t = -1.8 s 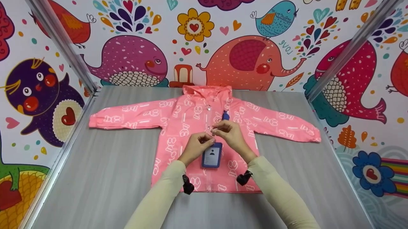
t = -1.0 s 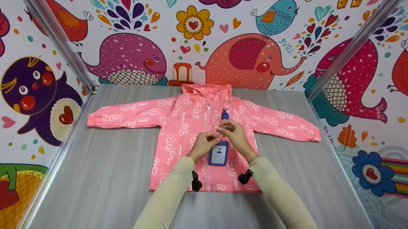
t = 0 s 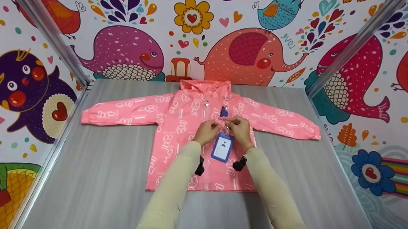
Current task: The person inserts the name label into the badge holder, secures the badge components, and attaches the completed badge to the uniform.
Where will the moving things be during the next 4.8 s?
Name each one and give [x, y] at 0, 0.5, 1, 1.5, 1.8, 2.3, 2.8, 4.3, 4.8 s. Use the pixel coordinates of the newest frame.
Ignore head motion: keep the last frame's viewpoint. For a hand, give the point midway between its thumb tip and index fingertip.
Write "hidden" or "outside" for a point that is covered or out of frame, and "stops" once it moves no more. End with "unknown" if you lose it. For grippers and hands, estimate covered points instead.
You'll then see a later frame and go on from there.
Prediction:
left hand: [220, 130] [218, 128] [214, 128] [216, 127] [216, 127] [215, 126] [215, 121] stops

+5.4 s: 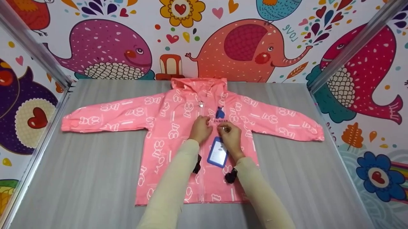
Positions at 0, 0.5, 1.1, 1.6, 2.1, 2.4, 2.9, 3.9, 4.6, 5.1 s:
blue ID badge holder with metal clip: [218, 153] [218, 150] [219, 144] stops
left hand: [211, 125] [210, 124] [209, 119] [211, 122] [213, 117] [212, 121] [213, 119] stops
right hand: [218, 129] [221, 124] [222, 121] stops

